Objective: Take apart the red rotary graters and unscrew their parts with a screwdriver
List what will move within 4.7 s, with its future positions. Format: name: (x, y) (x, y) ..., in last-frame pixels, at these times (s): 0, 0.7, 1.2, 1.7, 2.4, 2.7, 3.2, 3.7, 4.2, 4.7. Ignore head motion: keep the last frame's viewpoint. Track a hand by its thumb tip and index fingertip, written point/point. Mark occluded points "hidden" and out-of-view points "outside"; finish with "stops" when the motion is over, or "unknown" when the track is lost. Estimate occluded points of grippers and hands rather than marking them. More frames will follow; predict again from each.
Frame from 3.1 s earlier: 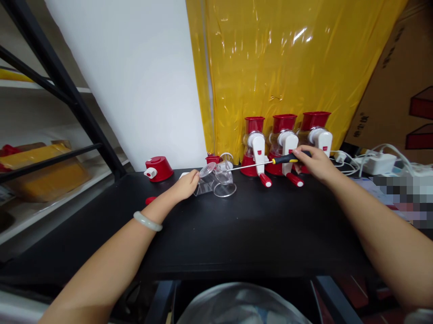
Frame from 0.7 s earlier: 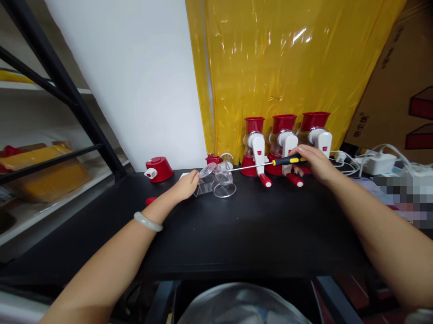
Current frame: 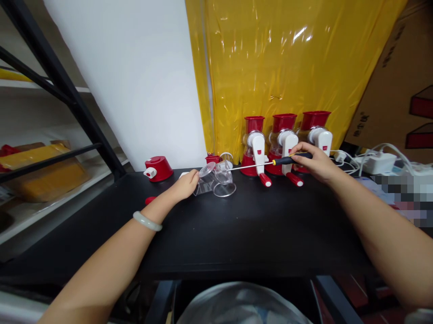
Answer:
right hand: (289, 157)/(292, 156) (292, 149)/(291, 157) (287, 155)/(290, 154) (288, 158)/(291, 152) (295, 146)/(290, 152) (292, 149)/(294, 142) (297, 144)/(292, 151) (295, 151)/(294, 146) (290, 150)/(294, 148) (297, 144)/(295, 150)

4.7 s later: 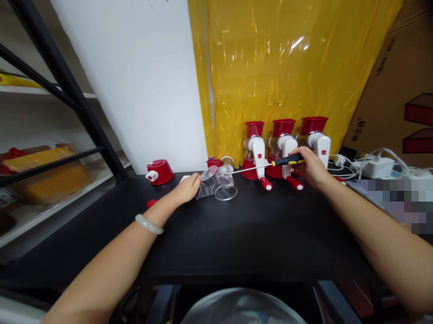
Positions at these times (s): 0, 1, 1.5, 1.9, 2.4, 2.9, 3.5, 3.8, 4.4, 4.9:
right hand: (296, 148)/(295, 155) (293, 160)/(295, 153) (291, 152)/(293, 155) (292, 156)/(295, 152) (290, 152)/(294, 153) (294, 150)/(293, 154) (291, 158)/(293, 154) (291, 154)/(293, 155) (287, 160)/(291, 155) (290, 156)/(291, 157)

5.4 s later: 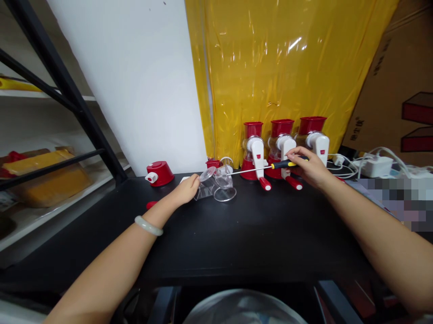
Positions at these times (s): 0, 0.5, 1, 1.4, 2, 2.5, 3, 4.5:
right hand: (287, 156)/(289, 157) (285, 161)/(288, 156) (284, 165)/(289, 154) (285, 164)/(288, 156) (286, 157)/(288, 155) (287, 160)/(288, 153) (287, 163)/(288, 153) (288, 157)/(289, 143)

